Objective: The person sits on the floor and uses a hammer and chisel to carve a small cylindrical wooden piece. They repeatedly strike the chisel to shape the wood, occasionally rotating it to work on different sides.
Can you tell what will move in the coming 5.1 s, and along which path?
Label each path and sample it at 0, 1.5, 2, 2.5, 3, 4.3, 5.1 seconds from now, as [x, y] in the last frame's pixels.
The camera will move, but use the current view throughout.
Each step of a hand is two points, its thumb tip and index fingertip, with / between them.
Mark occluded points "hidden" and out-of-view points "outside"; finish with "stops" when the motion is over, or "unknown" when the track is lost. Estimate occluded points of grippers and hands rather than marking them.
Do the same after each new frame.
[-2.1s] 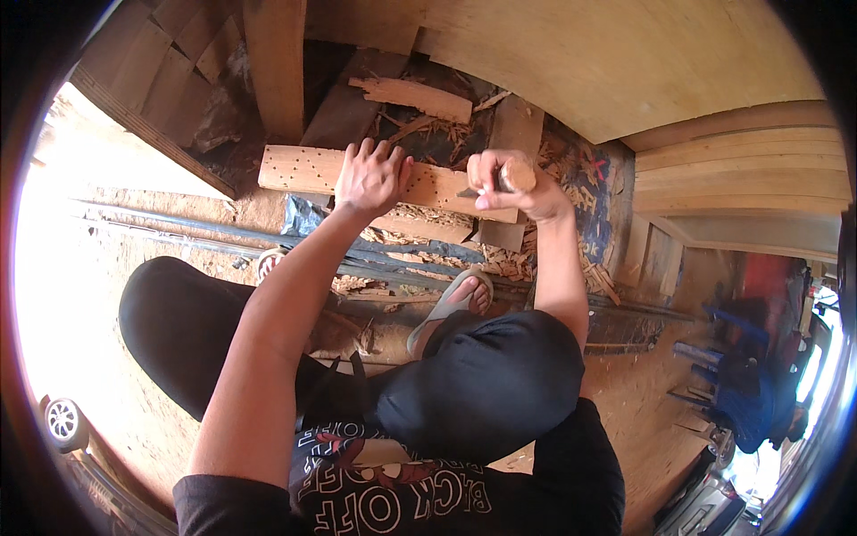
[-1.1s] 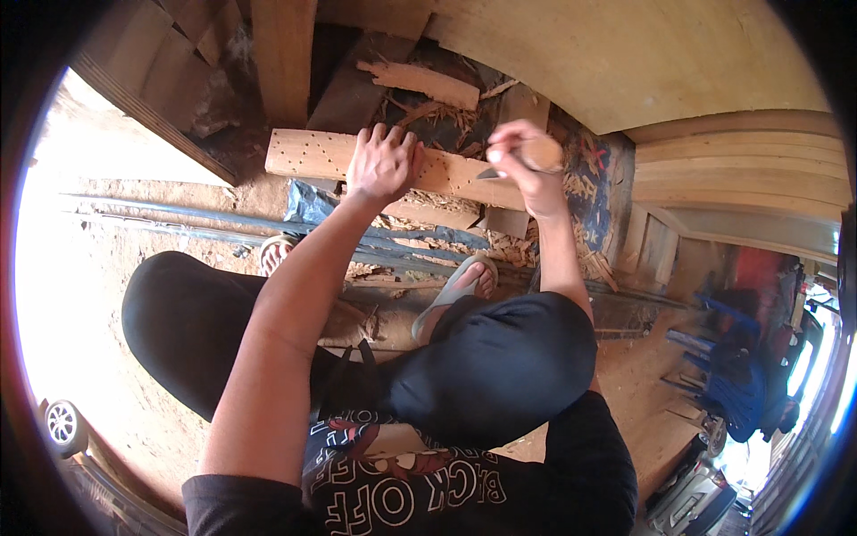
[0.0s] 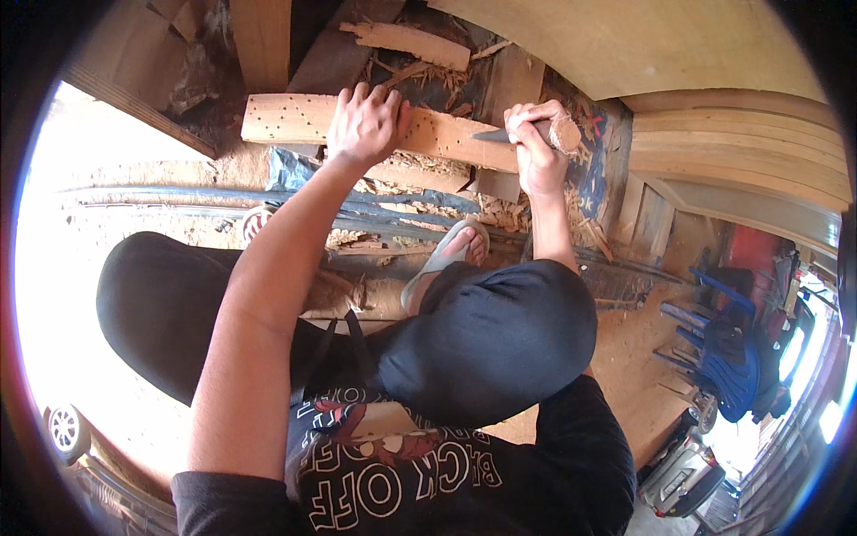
chisel with round wooden handle: [533, 134] [527, 143] [504, 117] [474, 84] [475, 85] [503, 98] [504, 97]
claw hammer with blue grip: hidden hidden hidden [527, 259] [516, 245] [676, 217] [675, 196]
left hand: [404, 105]/[390, 105] [405, 103]/[389, 102] [524, 149]/[533, 89] [528, 110]/[516, 106] [530, 109]/[518, 102] [535, 124]/[520, 116] [533, 122]/[521, 114]
right hand: [513, 122]/[529, 121] [506, 128]/[520, 129] [483, 108]/[492, 95] [525, 250]/[551, 242] [492, 267]/[491, 268] [632, 237]/[646, 219] [643, 226]/[654, 216]

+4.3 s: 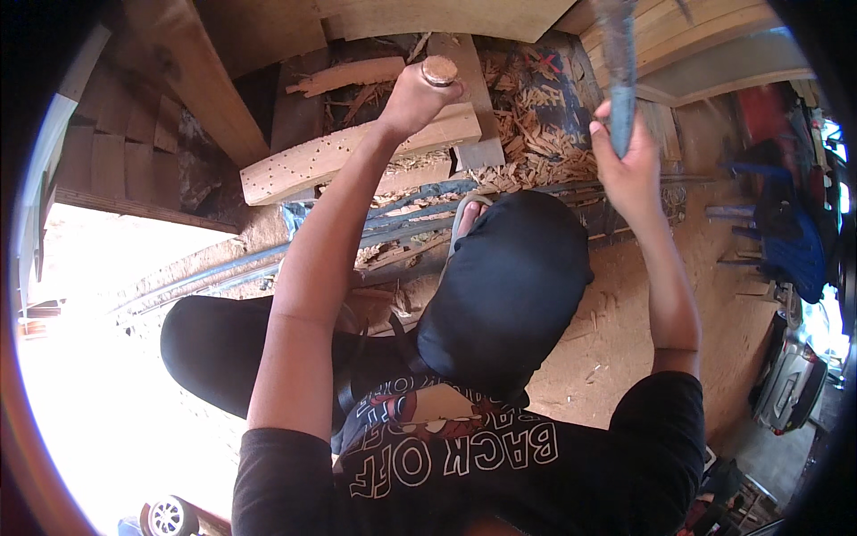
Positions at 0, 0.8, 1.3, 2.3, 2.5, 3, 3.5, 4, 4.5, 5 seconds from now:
chisel with round wooden handle: [437, 80] [437, 80] [441, 79] [448, 81] [450, 82] [453, 85] [449, 81] [434, 90] [422, 98] [440, 92]
claw hammer with blue grip: [621, 94] [609, 76] [602, 71] [636, 67] [612, 75] [631, 69] [620, 71] [553, 162] [534, 166] hidden
left hand: [462, 87]/[450, 87] [459, 86]/[449, 86] [460, 88]/[449, 85] [464, 86]/[455, 82] [465, 88]/[457, 84] [466, 92]/[455, 88] [464, 89]/[455, 85] [458, 108]/[438, 85] [357, 114]/[348, 111] [363, 118]/[351, 120]
right hand: [591, 134]/[596, 111] [596, 119]/[603, 105] [597, 117]/[603, 106] [611, 117]/[617, 116] [597, 123]/[600, 120] [593, 119]/[597, 111] [600, 119]/[609, 113] [541, 184]/[543, 182] [528, 170]/[545, 151] [399, 82]/[414, 84]

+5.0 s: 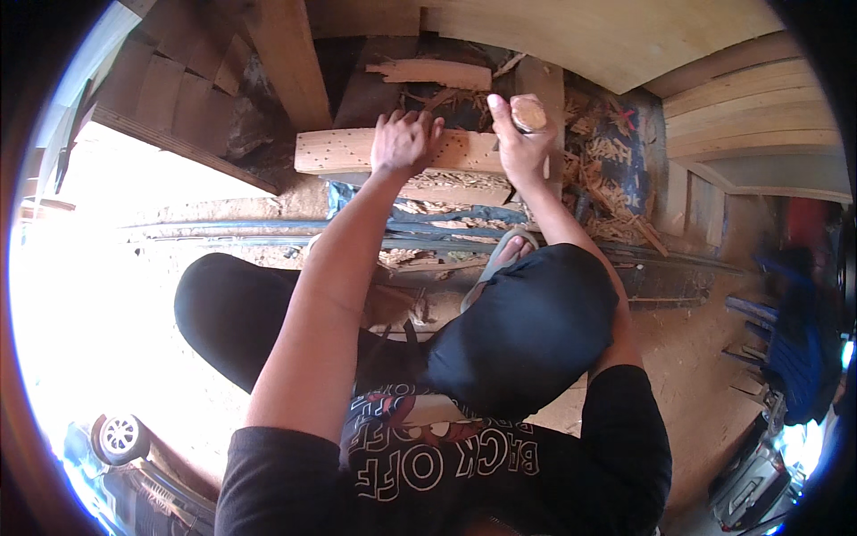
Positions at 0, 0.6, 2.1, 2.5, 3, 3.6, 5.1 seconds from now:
chisel with round wooden handle: [521, 121] [514, 119] [557, 129] [555, 123] [526, 115] [502, 100] [512, 93]
claw hammer with blue grip: hidden hidden hidden hidden hidden [576, 232] [625, 174]
left hand: [438, 122]/[425, 120] [439, 126]/[427, 118] [446, 128]/[423, 114] [444, 123]/[423, 108] [474, 105]/[454, 83] [560, 111]/[542, 91] [550, 108]/[540, 103]
right hand: [490, 103]/[503, 109] [495, 139]/[509, 127] [547, 101]/[558, 105] [537, 96]/[549, 103] [503, 105]/[512, 109] [570, 226]/[586, 221] [628, 236]/[637, 221]

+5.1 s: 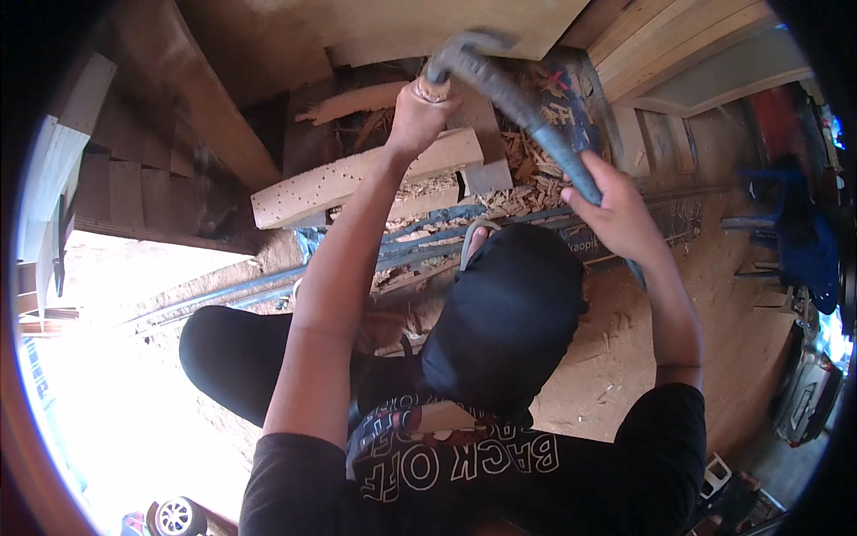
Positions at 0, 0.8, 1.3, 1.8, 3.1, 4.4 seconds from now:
chisel with round wooden handle: [430, 96] [428, 97] [432, 94] [430, 93] [444, 96] [457, 94]
claw hammer with blue grip: [542, 131] [539, 140] [565, 116] [589, 123] [538, 138] [680, 97]
right hand: [567, 190]/[572, 172] [570, 183]/[572, 167] [590, 171]/[592, 145] [584, 168]/[589, 152] [567, 181]/[572, 160] [611, 157]/[620, 157]

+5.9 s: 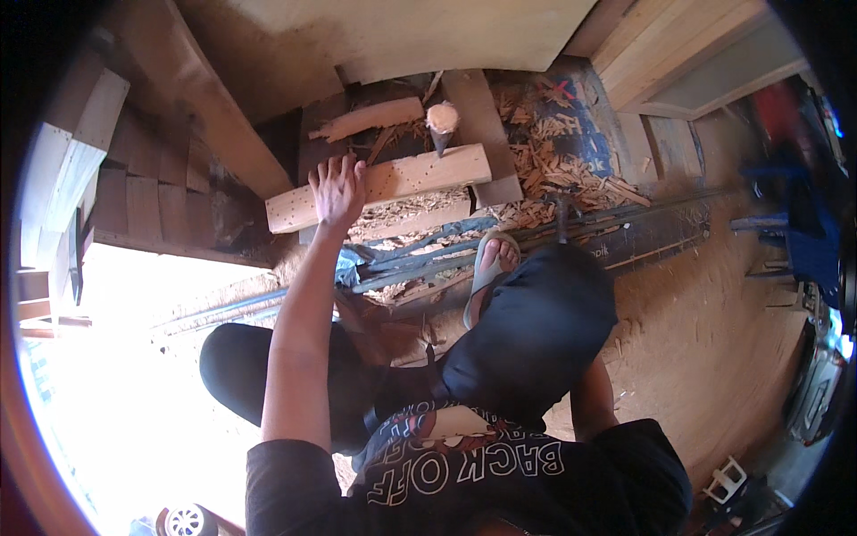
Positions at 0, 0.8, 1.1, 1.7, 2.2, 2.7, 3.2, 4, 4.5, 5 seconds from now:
chisel with round wooden handle: [442, 129] [463, 125] [465, 124] [470, 124] [461, 120] [456, 116] [493, 128] [492, 129] [482, 124] [482, 136]
claw hammer with blue grip: [562, 228] hidden hidden hidden hidden hidden hidden hidden hidden [558, 208]
right hand: [556, 268]/[566, 256] [414, 122]/[429, 115] [418, 128]/[434, 121] [419, 120]/[436, 100] [427, 148]/[430, 134] [425, 115]/[434, 113] [466, 111]/[477, 116] [463, 114]/[475, 119] [453, 114]/[461, 116] [461, 119]/[472, 124]

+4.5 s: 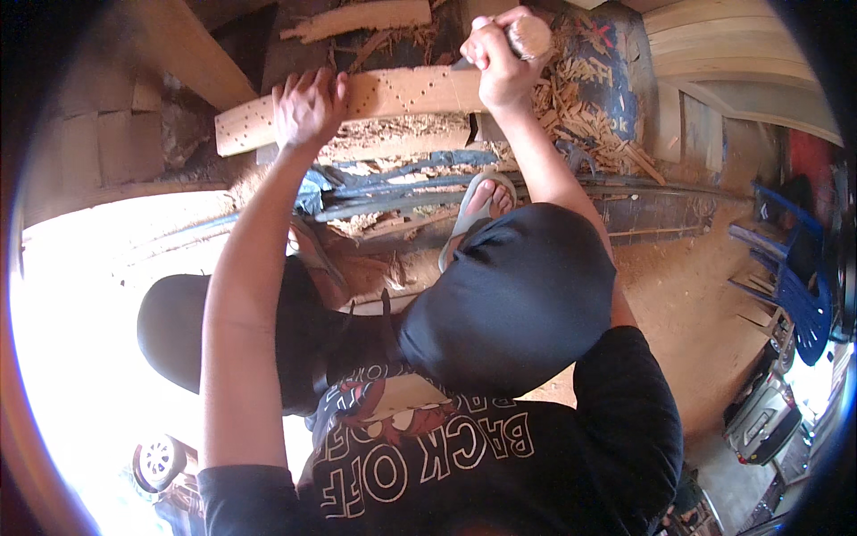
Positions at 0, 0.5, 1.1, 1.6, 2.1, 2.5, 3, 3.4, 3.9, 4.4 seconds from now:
chisel with round wooden handle: [506, 46] [512, 58] [494, 47] [456, 29] [443, 15] [463, 24] [473, 11] [479, 16] stops
claw hammer with blue grip: hidden [590, 180] [590, 180] [590, 180] [575, 181] [555, 190] [577, 187] [677, 116] [643, 115] [621, 126]
left hand: [343, 75]/[327, 77] [342, 77]/[326, 83] [340, 78]/[326, 80] [487, 48]/outside [488, 12]/[471, 8] [504, 27]/[487, 23] [512, 22]/[496, 18] [514, 26]/[500, 16] [512, 24]/[502, 14] [519, 30]/[504, 19]
right hand: [478, 25]/[488, 30] [487, 34]/[501, 44] [453, 32]/[468, 45] [419, 33]/[435, 14] [554, 165]/[575, 154] [531, 223]/[544, 216] [563, 198]/[561, 194] [633, 171]/[641, 137] [618, 175]/[625, 136] [616, 172]/[629, 142]

